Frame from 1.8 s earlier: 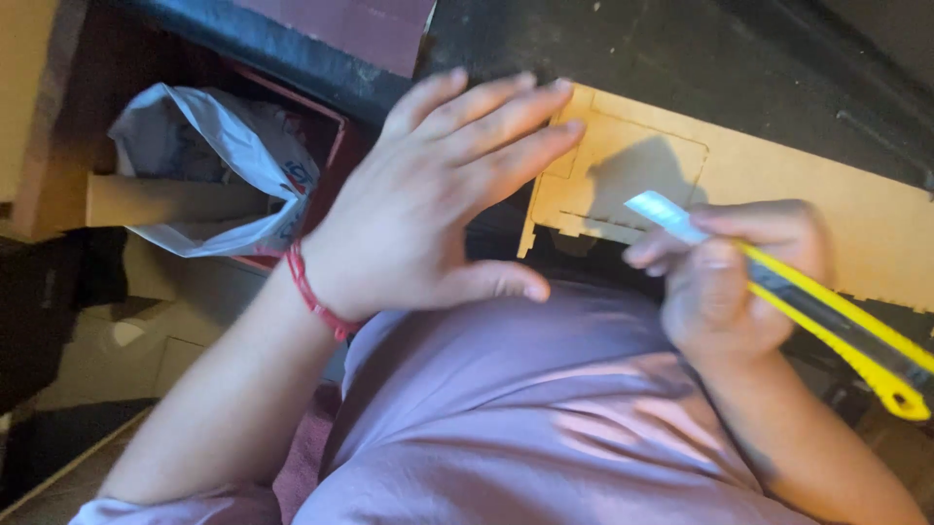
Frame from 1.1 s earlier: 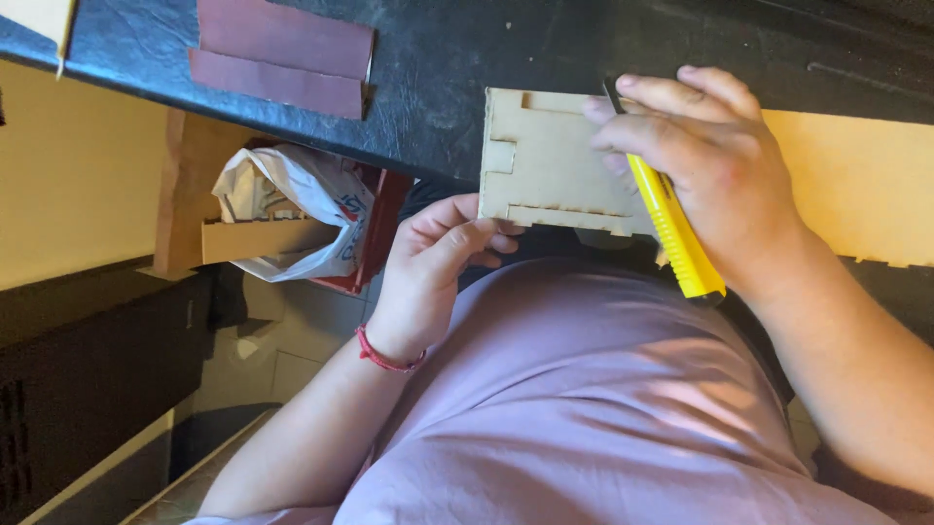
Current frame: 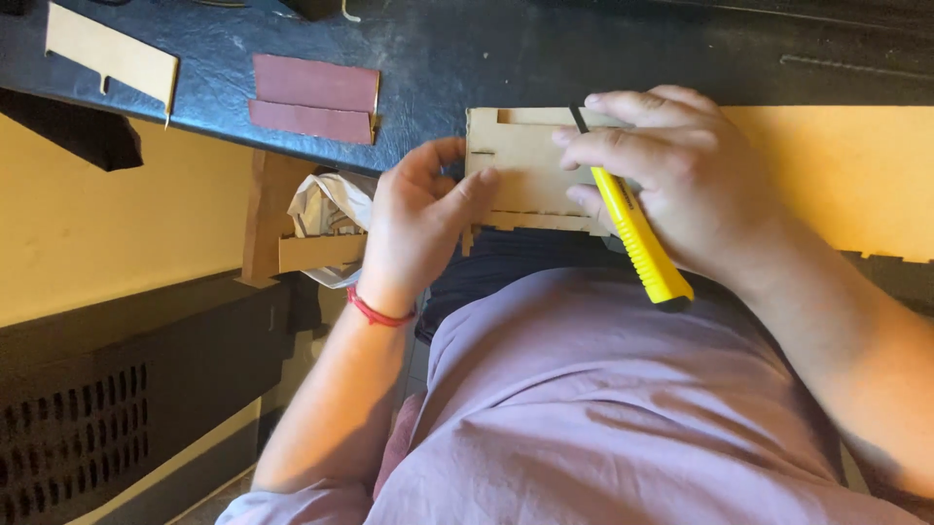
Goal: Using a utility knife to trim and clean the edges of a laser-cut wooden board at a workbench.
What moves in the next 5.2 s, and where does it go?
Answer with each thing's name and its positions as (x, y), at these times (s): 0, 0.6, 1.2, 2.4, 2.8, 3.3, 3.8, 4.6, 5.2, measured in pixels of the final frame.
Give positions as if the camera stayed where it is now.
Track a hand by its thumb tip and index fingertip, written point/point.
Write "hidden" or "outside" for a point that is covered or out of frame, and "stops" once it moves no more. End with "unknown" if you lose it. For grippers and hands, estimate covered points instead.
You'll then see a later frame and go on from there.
yellow utility knife: (629, 222) (623, 228) (666, 189) (806, 98) (924, 190) outside outside (701, 195) (709, 201)
long laser-cut wooden board: (817, 178) (834, 174) (854, 173) (927, 192) outside outside outside (865, 192) (879, 198)
notched wooden cut-out plate: (540, 165) (543, 165) (546, 167) (585, 94) (637, 155) outside outside stops
small wooden scrap with square tab: (476, 157) (476, 165) (476, 172) (488, 171) (493, 178) (493, 178) (493, 178) (491, 178) (416, 46)
thin wooden strip: (540, 222) (542, 222) (558, 225) (563, 230) stops
left hand: (490, 171)/(482, 174) (510, 162)/(471, 179) (463, 162)/(480, 170) (462, 217)/(457, 169) (496, 198)/(497, 197) (538, 31)/outside (505, 48)/outside (515, 174)/(473, 101) (403, 89)/(395, 93)
right hand: (570, 191)/(570, 154) (576, 181)/(575, 169) (609, 151)/(619, 106) (665, 70)/(697, 41) (733, 150)/(782, 122) (871, 249)/(861, 233) (860, 302)/(849, 281) (631, 146)/(641, 136) (632, 156)/(646, 140)

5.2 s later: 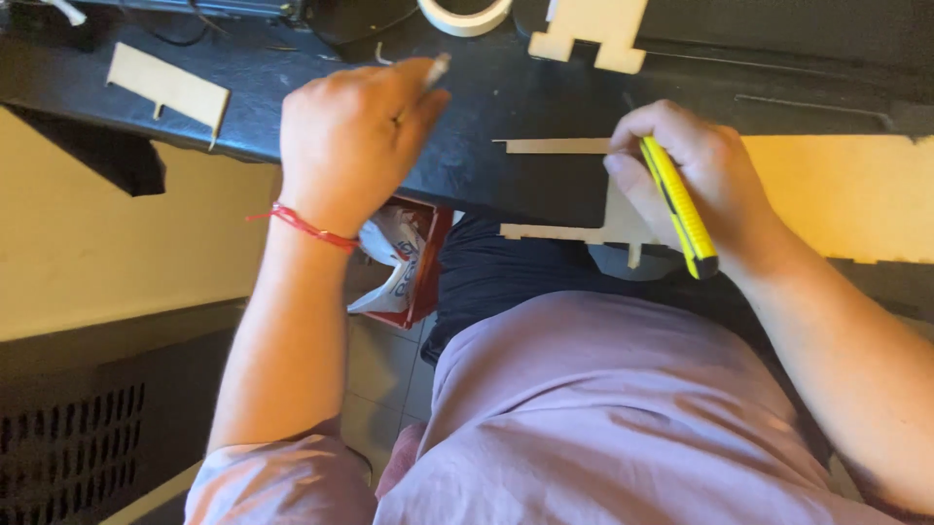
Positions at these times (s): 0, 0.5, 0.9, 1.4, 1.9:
yellow utility knife: (676, 201) (705, 203) (866, 373) outside outside
long laser-cut wooden board: (810, 197) (810, 196) (930, 189) outside outside
small wooden scrap with square tab: (438, 69) (347, 227) hidden hidden hidden
thin wooden strip: (552, 233) (547, 234) (695, 263) outside outside
left hand: (423, 107)/(416, 110) (394, 252)/(391, 251) (666, 267)/(675, 247) (919, 247)/(887, 247) outside
right hand: (611, 166)/(621, 151) (627, 157)/(632, 148) (747, 278)/(766, 268) outside outside

